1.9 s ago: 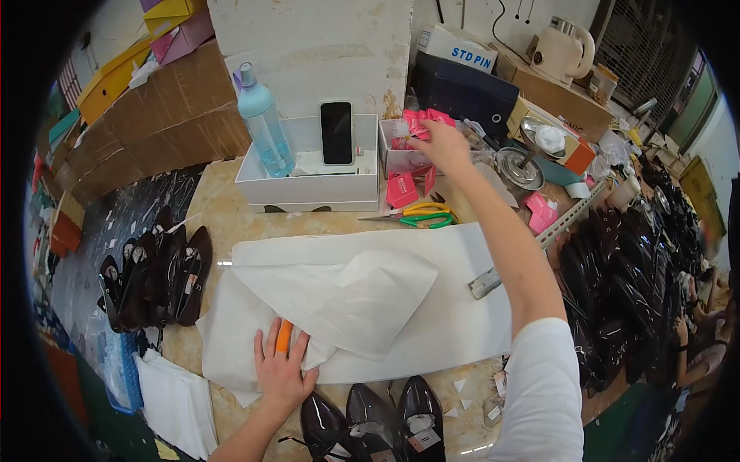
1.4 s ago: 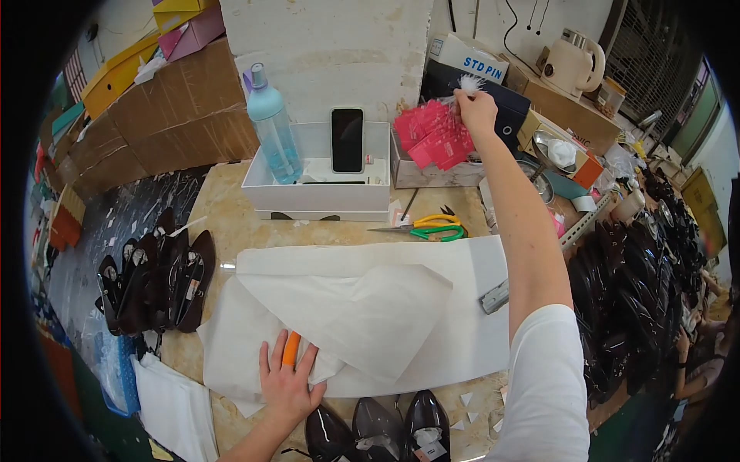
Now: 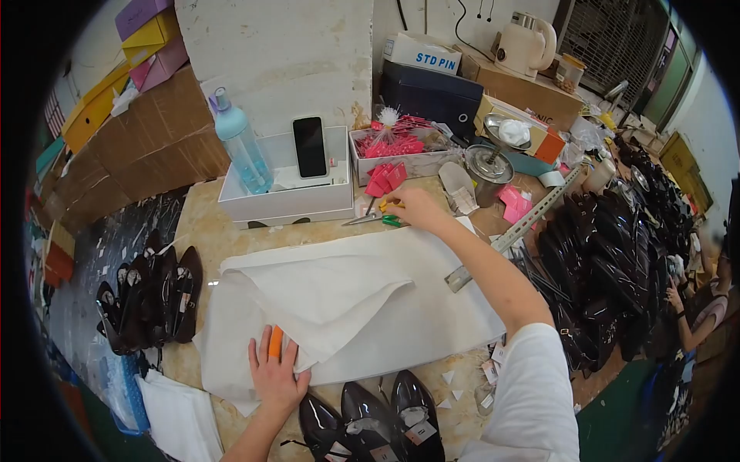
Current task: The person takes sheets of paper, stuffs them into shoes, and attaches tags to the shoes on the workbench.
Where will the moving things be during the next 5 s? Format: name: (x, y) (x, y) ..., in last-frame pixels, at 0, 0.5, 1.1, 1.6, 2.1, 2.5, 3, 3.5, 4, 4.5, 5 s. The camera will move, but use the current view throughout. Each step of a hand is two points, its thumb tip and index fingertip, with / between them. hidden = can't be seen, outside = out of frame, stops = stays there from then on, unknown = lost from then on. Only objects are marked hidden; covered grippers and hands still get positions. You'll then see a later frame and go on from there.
yellow and green scissors: (382, 213) (390, 210) (399, 207) stops
slotted metal bar: (520, 229) (520, 229) (520, 229) (532, 221) (529, 235) (529, 235) (529, 237) (518, 252) (507, 239) stops
white paper sheet: (310, 303) (338, 292) (338, 296) (349, 300) (352, 293) (352, 293) (352, 293) (351, 292) (359, 293) (361, 406) (350, 454)
left hand: (306, 371)/(293, 340) (290, 381)/(298, 351) (414, 353)/(408, 309) (447, 359)/(444, 314) (304, 340)/(284, 309) (311, 350)/(285, 321) (303, 333)/(284, 303) (321, 321)/(283, 288) (320, 321)/(286, 288) outside/(379, 456) outside/(303, 451)
right hand: (386, 213)/(388, 201) (441, 283)/(440, 263) (483, 298)/(489, 283) (447, 278)/(465, 277) (507, 367)/(505, 355) (535, 273)/(531, 262) (503, 241)/(506, 243) (496, 252)/(505, 258) (488, 241)/(496, 242) (442, 442)/(416, 402) outside

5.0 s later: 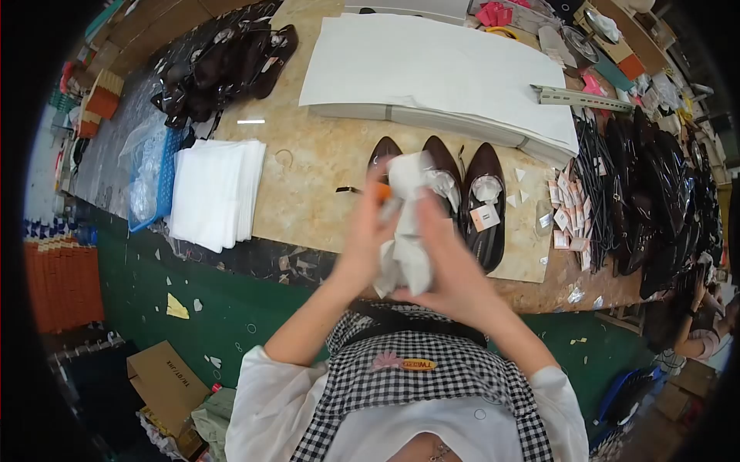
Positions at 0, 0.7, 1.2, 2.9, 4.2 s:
white paper sheet: (406, 225) (383, 196) (394, 196) (330, 151) (288, 153)
glossy brown pointed shoe: (384, 167) (382, 203) (412, 200) (322, 177) (285, 178)
glossy brown pointed shoe: (442, 185) (442, 185) (442, 185) (442, 185) (420, 184)
left hand: (400, 204)/(382, 165) (421, 272)/(411, 240) (380, 215)/(375, 196) (314, 175)/(301, 161) (408, 212)/(417, 185)
right hand: (402, 285)/(416, 200) (385, 210)/(383, 186) (451, 187)/(466, 143) (599, 210)/(600, 203) (463, 206)/(462, 191)

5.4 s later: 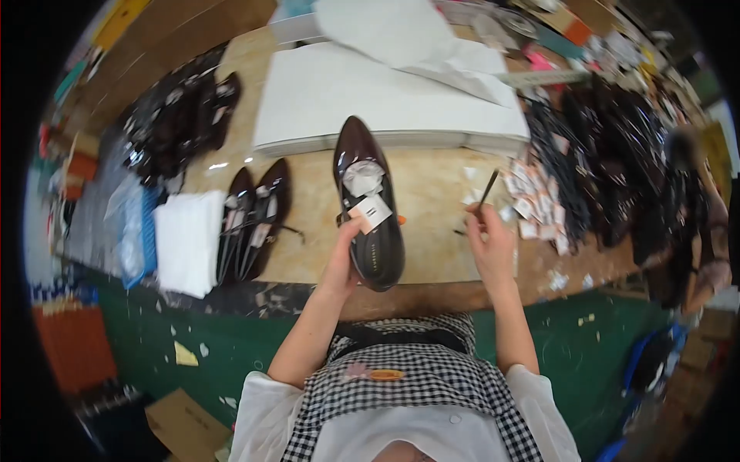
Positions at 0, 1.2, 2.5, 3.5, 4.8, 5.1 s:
glossy brown pointed shoe: (236, 225) (212, 222) hidden hidden hidden hidden
glossy brown pointed shoe: (266, 219) (249, 218) hidden hidden hidden hidden
glossy brown pointed shoe: (369, 204) (293, 250) hidden hidden hidden hidden
glossy brown pointed shoe: hidden hidden hidden (359, 209) (324, 213) (324, 213)
glossy brown pointed shoe: hidden hidden hidden (450, 223) (376, 222) (376, 223)
thin black plastic stick: (486, 194) (282, 264) hidden hidden hidden hidden
left hand: (357, 216)/(386, 211) (283, 251)/(266, 223) (360, 173)/(378, 143) (336, 223)/(328, 226) (355, 242)/(347, 228) (354, 241)/(347, 232)
right hand: (471, 218)/(470, 208) (410, 244)/(402, 231) (628, 183)/(650, 165) (455, 269)/(455, 263) (370, 212)/(367, 208) (369, 213)/(363, 210)

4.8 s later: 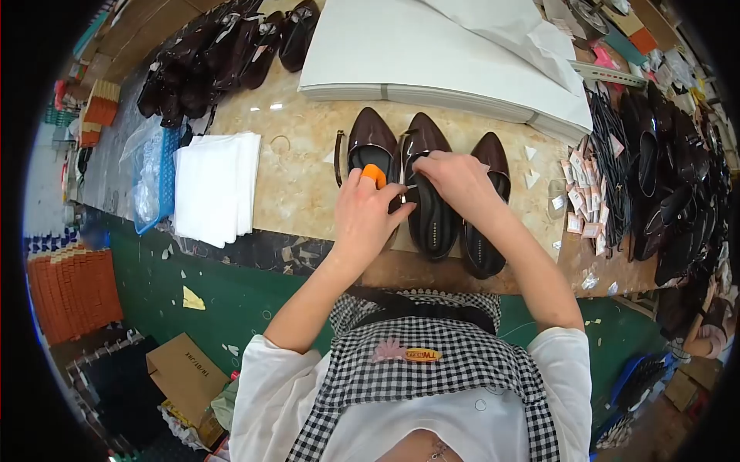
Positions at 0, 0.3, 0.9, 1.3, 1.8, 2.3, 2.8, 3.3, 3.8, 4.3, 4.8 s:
glossy brown pointed shoe: (372, 167) (372, 167) (372, 167) (372, 167) (372, 167) (372, 167) (372, 167) (376, 173) (374, 188) stops
white and orange tag: hidden hidden hidden (448, 214) (450, 201) (445, 199) (445, 201) (441, 189) stops
white and orange tag: hidden hidden hidden hidden hidden hidden hidden hidden (386, 123) (386, 148) (386, 173)
left hand: (407, 206)/(401, 190) (406, 204)/(400, 194) (416, 195)/(406, 198) (418, 181)/(422, 183) (423, 191)/(420, 187) (422, 186)/(420, 186) (427, 189)/(425, 183) (407, 229)/(396, 214) (354, 209)/(349, 200) (357, 203)/(349, 193) (351, 188)/(354, 195)
right hand: (428, 175)/(424, 170) (426, 177)/(419, 171) (434, 189)/(430, 180) (441, 207)/(438, 198) (441, 188)/(441, 184) (440, 184)/(436, 181) (440, 189)/(440, 185) (637, 189)/(637, 182) (379, 171)/(374, 168) (370, 183)/(366, 183) (370, 181)/(369, 178)

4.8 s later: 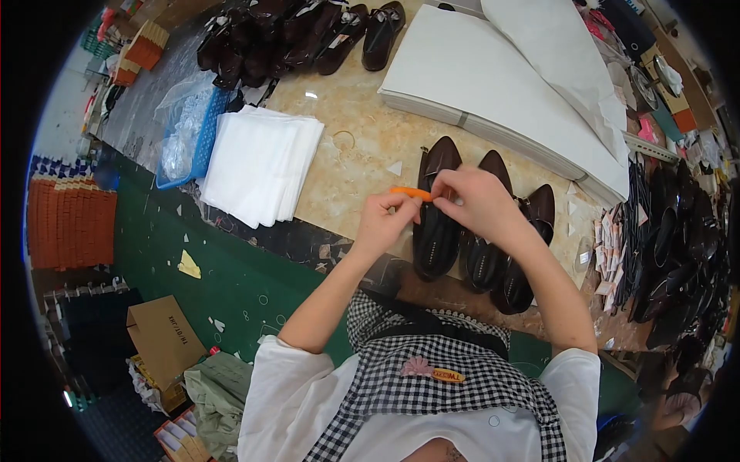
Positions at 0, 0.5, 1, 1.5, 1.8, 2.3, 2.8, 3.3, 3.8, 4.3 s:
white paper sheet: (557, 67) (557, 67) (557, 67) (557, 67) (557, 67) (557, 67) (557, 67) (568, 62) (513, 274) (527, 261)
white and orange tag: (458, 200) (452, 223) (450, 222) (449, 224) (451, 227) (451, 225) (447, 228) (440, 215) stops
left hand: (419, 205)/(419, 212) (427, 205)/(430, 201) (429, 211)/(428, 205) (426, 213)/(427, 208) (427, 214)/(429, 208) (425, 212)/(427, 206) (428, 207)/(428, 198) (563, 82)/(558, 71) (515, 264)/(525, 247) (512, 324)/(511, 285)
right hand: (444, 205)/(443, 201) (449, 213)/(447, 209) (446, 211)/(448, 208) (443, 213)/(449, 211) (440, 215)/(450, 212) (440, 214)/(451, 212) (446, 221)/(451, 210) (571, 273)/(578, 246) (543, 287)/(564, 251) (542, 265)/(551, 249)

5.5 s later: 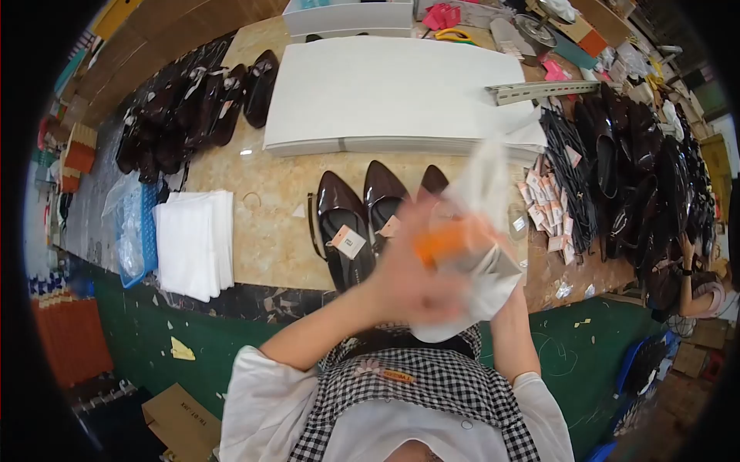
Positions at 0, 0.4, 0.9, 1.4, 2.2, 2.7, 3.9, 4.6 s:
white paper sheet: (474, 254) (398, 204) (385, 208) (389, 199) (389, 199) (389, 199) (389, 199) hidden
white paper sheet: (393, 90) (393, 90) (393, 90) (387, 90) (374, 260) (344, 230) (458, 196) (376, 152)
glossy brown pointed shoe: (346, 233) (346, 233) (346, 233) (346, 233) (346, 233) (342, 235) (449, 227) (374, 191)
white and orange tag: (348, 241) (348, 241) (348, 241) (348, 241) hidden hidden (447, 250) (380, 208)
left hand: (458, 289)/(466, 271) (380, 218)/(374, 188) (427, 301)/(408, 259) (400, 90)/(396, 65) (359, 230)/(372, 225) (393, 306)/(366, 273) (430, 239)/(457, 258) (341, 209)/(387, 207)
right hand: (471, 233)/(455, 218) (408, 224)/(408, 180) (391, 217)/(390, 190) (442, 235)/(446, 201) (373, 292)/(352, 234) (348, 240)/(349, 235) (552, 206)/(560, 181) (549, 203)/(555, 192)

